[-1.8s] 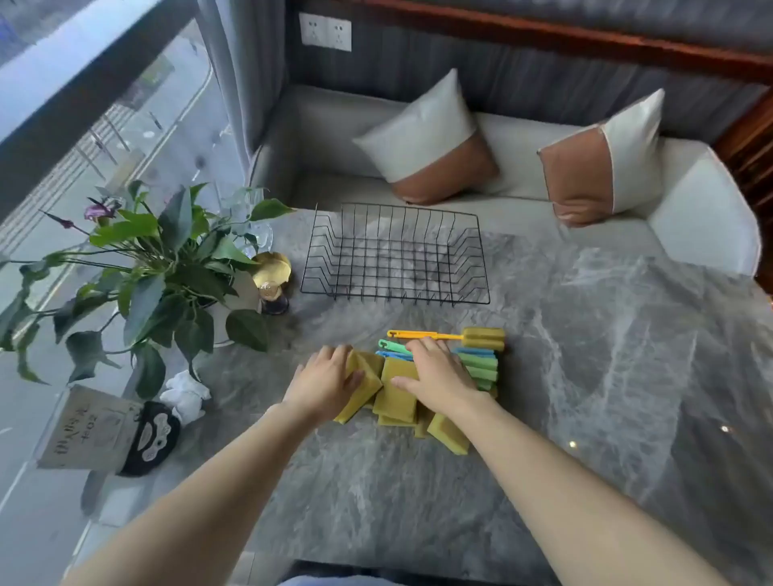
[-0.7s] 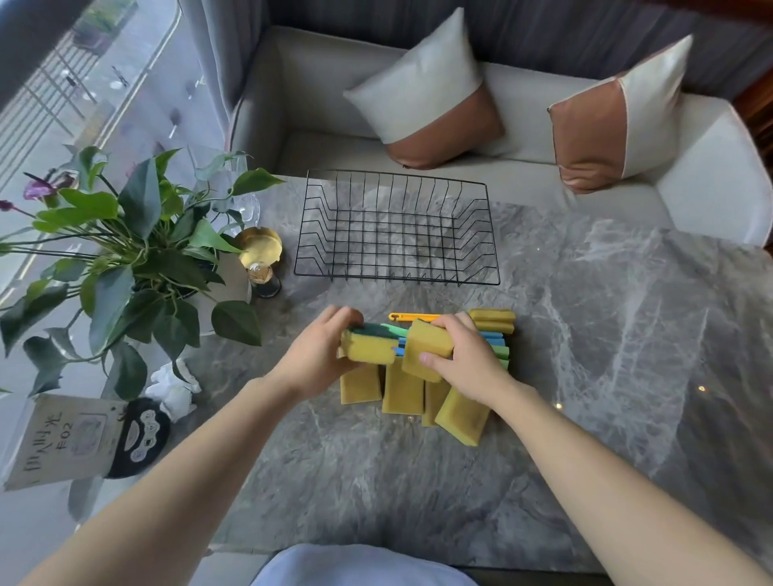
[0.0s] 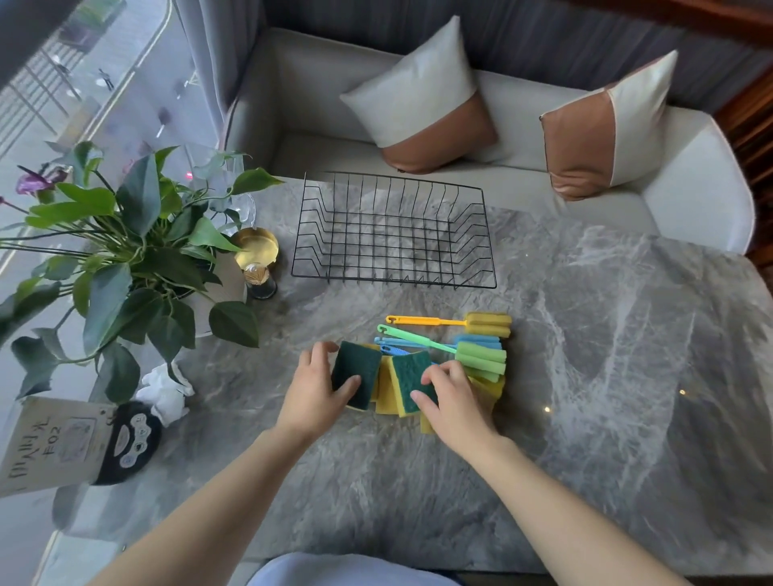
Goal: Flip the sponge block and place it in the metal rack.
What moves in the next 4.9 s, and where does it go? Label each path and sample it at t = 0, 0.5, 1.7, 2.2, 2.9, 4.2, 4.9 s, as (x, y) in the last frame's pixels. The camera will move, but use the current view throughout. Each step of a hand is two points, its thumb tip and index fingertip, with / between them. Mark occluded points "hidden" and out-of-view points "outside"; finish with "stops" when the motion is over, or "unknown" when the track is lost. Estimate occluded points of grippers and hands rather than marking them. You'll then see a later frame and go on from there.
yellow and dark green sponge: (356, 375) (357, 364) (362, 222) (341, 219) stops
yellow and green sponge: (413, 382) (409, 378) (398, 225) (378, 224) stops
yellow and green sponge: (358, 369) (358, 369) (358, 369) (358, 369) (358, 369) (340, 387) (339, 390)
left hand: (356, 377)/(338, 354) (349, 361)/(339, 345) (350, 216)/(341, 206) (345, 241)/(305, 220) (348, 260)/(327, 239) (352, 427)/(349, 395) (333, 387)/(319, 380)
right hand: (413, 391)/(424, 383) (415, 379)/(415, 350) (403, 220)/(405, 204) (381, 221)/(384, 205) (399, 237)/(400, 222) (413, 413)/(404, 390) (391, 390)/(409, 360)

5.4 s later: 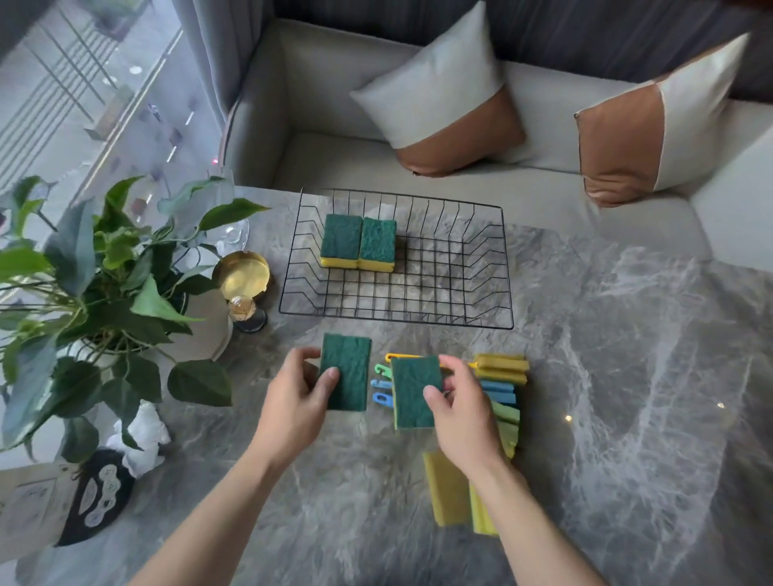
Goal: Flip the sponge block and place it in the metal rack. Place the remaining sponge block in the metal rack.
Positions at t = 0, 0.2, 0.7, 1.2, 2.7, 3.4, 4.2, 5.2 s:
yellow and green sponge: (345, 372) (377, 307) (423, 254) (420, 248) stops
yellow and green sponge: (417, 391) (457, 326) (470, 256) (452, 254) stops
yellow and green sponge: (446, 488) (446, 488) (446, 488) (446, 488) (446, 488) (452, 491) (400, 477) (342, 295)
yellow and green sponge: (483, 510) (483, 510) (483, 510) (483, 510) (483, 510) (496, 489) (467, 492) (426, 309)
left hand: (334, 369)/(325, 356) (368, 302)/(359, 293) (413, 246)/(405, 239) (419, 262)/(414, 236) (421, 376)/(407, 349) (457, 501)/(430, 461) (409, 501)/(390, 462) (327, 292)/(321, 284)
right hand: (428, 388)/(436, 360) (472, 323)/(482, 298) (487, 247)/(495, 229) (467, 247)/(475, 235) (512, 369)/(514, 357) (492, 512)/(515, 504) (478, 501)/(493, 508) (444, 319)/(447, 315)

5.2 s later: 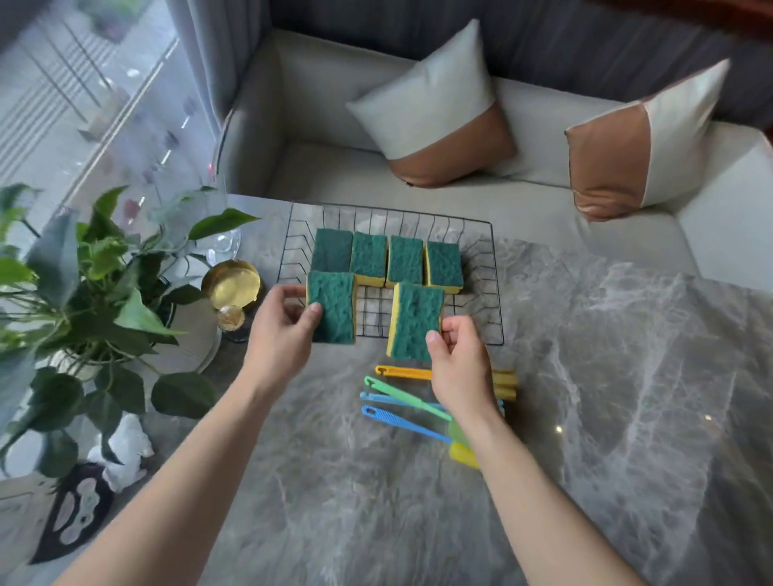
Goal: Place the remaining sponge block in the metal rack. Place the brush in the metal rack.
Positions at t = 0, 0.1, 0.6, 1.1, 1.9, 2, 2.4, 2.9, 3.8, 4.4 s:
yellow and green sponge: (331, 307) (330, 274) (330, 241) (327, 241) stops
yellow and green sponge: (415, 321) (410, 290) (377, 247) (362, 244) stops
orange-handled sponge brush: (425, 375) (425, 375) (425, 375) (425, 375) (425, 375) (425, 375) (425, 375) (425, 375) (440, 373) (437, 353)
green sponge brush: (435, 410) (435, 410) (435, 410) (435, 410) (435, 410) (435, 410) (416, 400) (390, 431) (368, 460) (374, 411)
blue sponge brush: (435, 405) (435, 405) (435, 405) (435, 405) (435, 405) (435, 405) (435, 405) (452, 414) (443, 406) (443, 406)
left hand: (317, 304)/(310, 296) (316, 270)/(310, 262) (312, 233)/(310, 223) (316, 247)/(313, 229) (377, 340)/(373, 321) (409, 392)/(406, 368) (481, 451)/(482, 409) (450, 450)/(447, 416) (432, 473)/(423, 451) (423, 421)/(432, 395)
right hand: (433, 332)/(436, 328) (425, 298)/(430, 295) (392, 245)/(395, 245) (374, 242)/(381, 241) (465, 348)/(464, 343) (486, 388)/(486, 383) (528, 425)/(516, 415) (479, 430)/(481, 405) (485, 386)/(488, 364) (487, 366)/(484, 350)

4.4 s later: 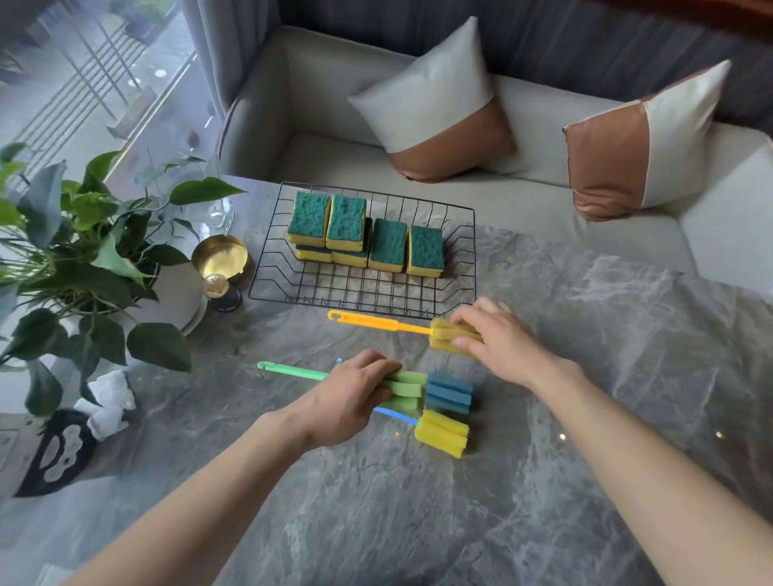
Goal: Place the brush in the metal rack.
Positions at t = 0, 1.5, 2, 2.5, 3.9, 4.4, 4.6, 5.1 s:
orange-handled sponge brush: (408, 327) (362, 284) (371, 276) (374, 280) (398, 283) stops
green sponge brush: (344, 379) (379, 297) (381, 298) (384, 296) (395, 299) (343, 298) stops
blue sponge brush: (435, 389) (435, 389) (435, 389) (435, 389) (435, 389) (408, 379) (406, 380) (421, 379)
blue-handled yellow sponge brush: (405, 418) (405, 418) (405, 418) (405, 418) (405, 418) (403, 418) (398, 419) (382, 397)
left hand: (384, 385)/(396, 363) (411, 298)/(420, 283) (414, 297)/(421, 282) (426, 297)/(431, 285) (414, 305)/(408, 281) (434, 441)/(438, 404) (429, 458)/(442, 417) (422, 402)/(423, 384)
right hand: (454, 341)/(452, 325) (428, 282)/(433, 273) (429, 277)/(435, 274) (433, 281)/(436, 279) (440, 307)/(444, 282) (447, 399)/(456, 378) (444, 408)/(453, 384) (454, 391)/(459, 385)

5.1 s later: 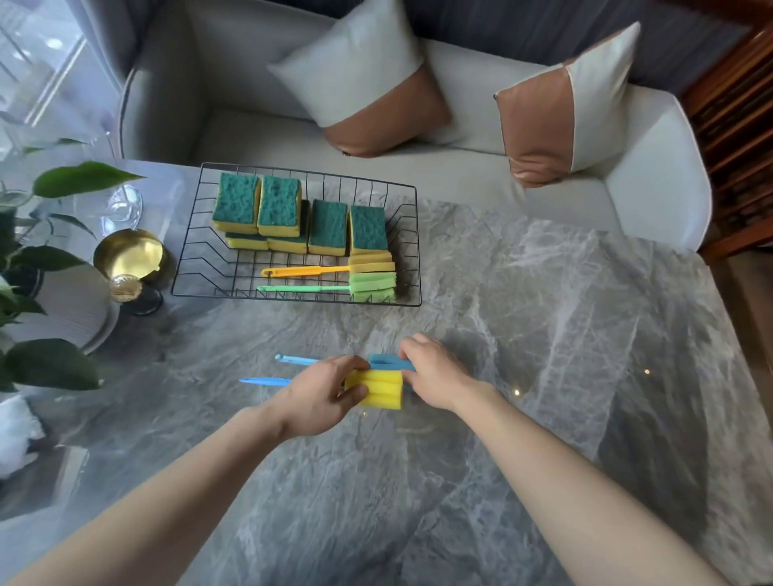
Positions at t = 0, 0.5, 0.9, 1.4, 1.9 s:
blue sponge brush: (366, 362) (337, 258) (351, 255) (339, 255) (353, 258)
blue-handled yellow sponge brush: (329, 385) (317, 299) (321, 275) (337, 282) (336, 286)
left hand: (365, 386)/(366, 367) (351, 297)/(355, 278) (356, 274)/(359, 256) (373, 289)/(374, 266) (372, 280)/(355, 244)
right hand: (400, 370)/(404, 363) (388, 266)/(396, 257) (378, 257)/(385, 250) (380, 257)/(379, 245) (384, 286)/(379, 252)

